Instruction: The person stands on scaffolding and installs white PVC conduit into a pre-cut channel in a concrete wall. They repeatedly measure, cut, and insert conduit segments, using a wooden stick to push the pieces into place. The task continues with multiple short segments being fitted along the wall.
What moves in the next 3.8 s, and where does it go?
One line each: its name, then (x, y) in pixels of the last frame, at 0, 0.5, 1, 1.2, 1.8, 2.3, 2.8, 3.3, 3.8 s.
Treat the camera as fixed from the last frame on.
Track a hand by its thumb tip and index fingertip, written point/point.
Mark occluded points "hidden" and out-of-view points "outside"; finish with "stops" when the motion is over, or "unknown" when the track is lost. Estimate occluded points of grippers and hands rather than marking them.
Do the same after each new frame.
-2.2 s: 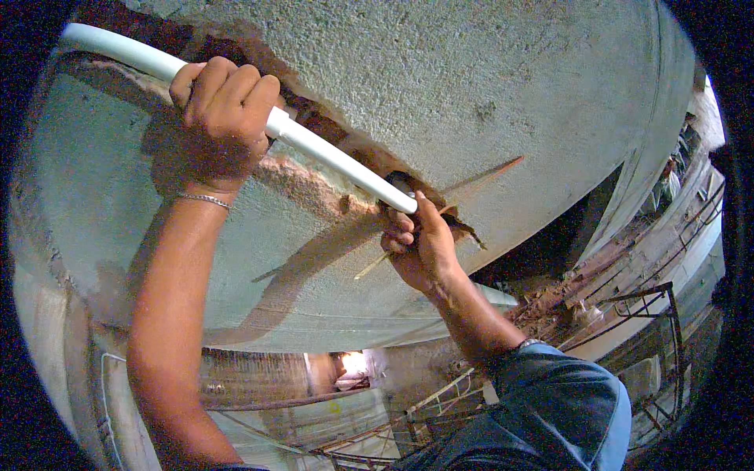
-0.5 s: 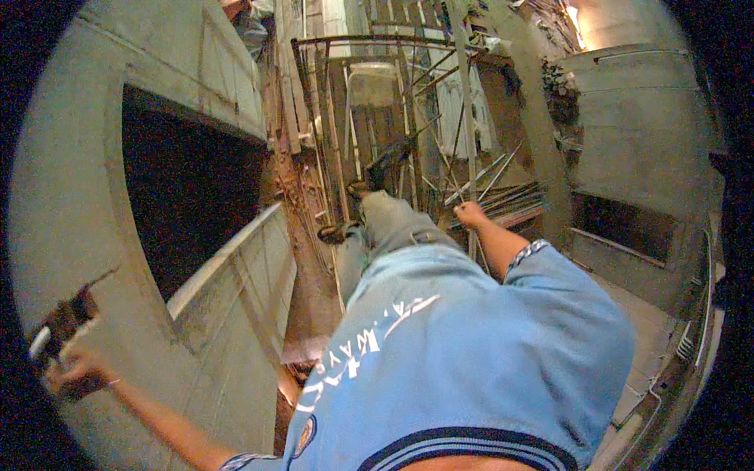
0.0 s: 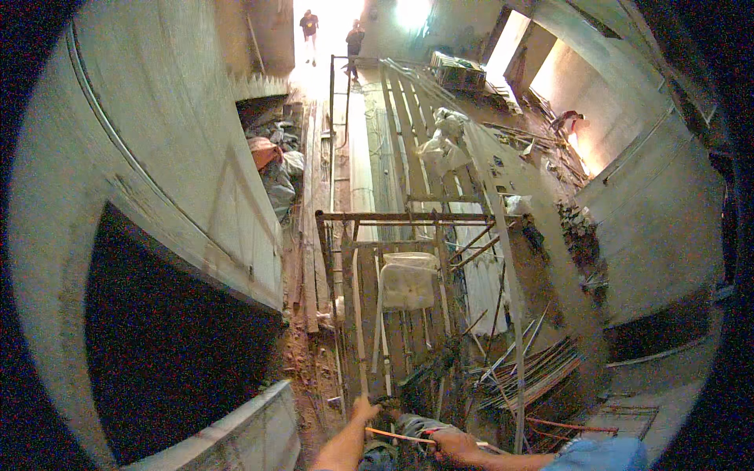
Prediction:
orange hacksaw blade: (401, 437) (409, 429) (418, 420) (421, 413) (415, 391) outside outside hidden hidden
L-shaped white PVC conduit: (379, 318) (383, 299) (384, 300) (379, 303) (485, 448) outside hidden hidden hidden
left hand: (375, 403)/(367, 391) (384, 343)/(378, 338) (388, 355)/(386, 349) (382, 368)/(380, 359) outside unknown
right hand: (430, 448)/(431, 442) (440, 433)/(442, 428) (451, 427)/(446, 422) (453, 426)/(449, 422) (468, 406)/(454, 390) (465, 466)/(466, 451) outside unknown

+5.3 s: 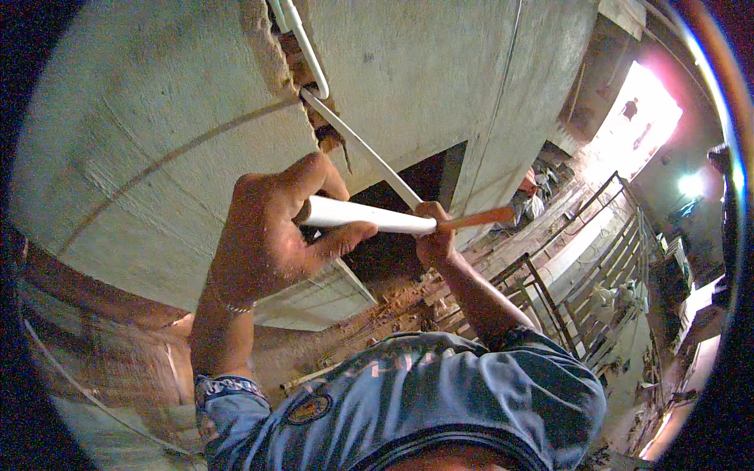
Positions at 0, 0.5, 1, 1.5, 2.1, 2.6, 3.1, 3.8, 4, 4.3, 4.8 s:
orange hacksaw blade: (474, 219) (380, 137) (308, 86) (291, 88) (272, 91) (278, 92) (543, 102) (388, 267) (367, 304) (471, 146) (325, 28)
L-shaped white PVC conduit: (395, 185) (375, 157) (309, 78) (276, 97) (295, 64) (299, 65) (414, 122) (416, 244) (396, 271) (433, 171) (332, 48)
left hand: (371, 228)/(332, 202) (278, 77)/(266, 72) (220, 55)/(204, 34) (216, 56)/(205, 35) (218, 57)/(205, 34) (220, 61)/(206, 35) (221, 57)/(206, 35) (341, 194)/(365, 196) (320, 221)/(338, 225) (314, 194)/(329, 202) (238, 77)/(214, 69)
right hand: (415, 224)/(414, 211) (378, 175)/(375, 166) (323, 112)/(326, 111) (306, 108)/(314, 96) (307, 102)/(318, 95) (307, 102)/(317, 95) (454, 105)/(456, 107) (417, 248)/(432, 246) (408, 262)/(417, 251) (430, 209)/(427, 193) (339, 91)/(342, 80)

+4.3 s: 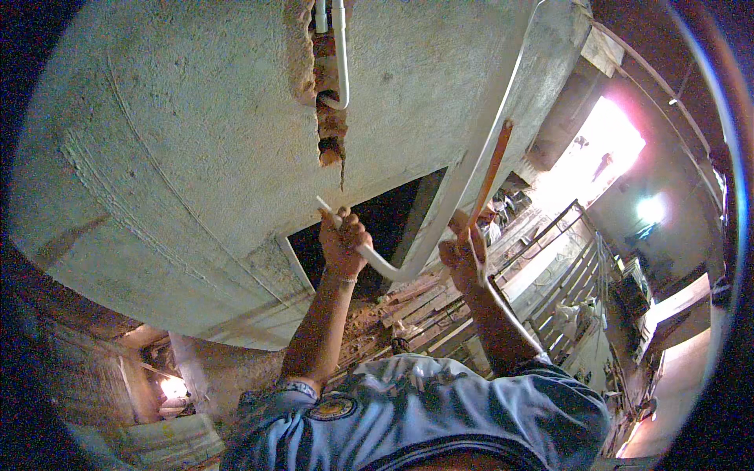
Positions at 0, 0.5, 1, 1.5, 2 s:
orange hacksaw blade: (490, 174) (372, 41) (294, 62) (288, 65) (306, 53)
L-shaped white PVC conduit: (450, 194) (373, 63) (303, 40) (295, 29) (296, 18)
left hand: (321, 208)/(339, 217) (260, 71)/(238, 56) (255, 60)/(243, 33) stops
right hand: (452, 228)/(444, 214) (375, 106)/(375, 96) (324, 96)/(327, 82) (308, 89)/(321, 74) (309, 83)/(320, 72)

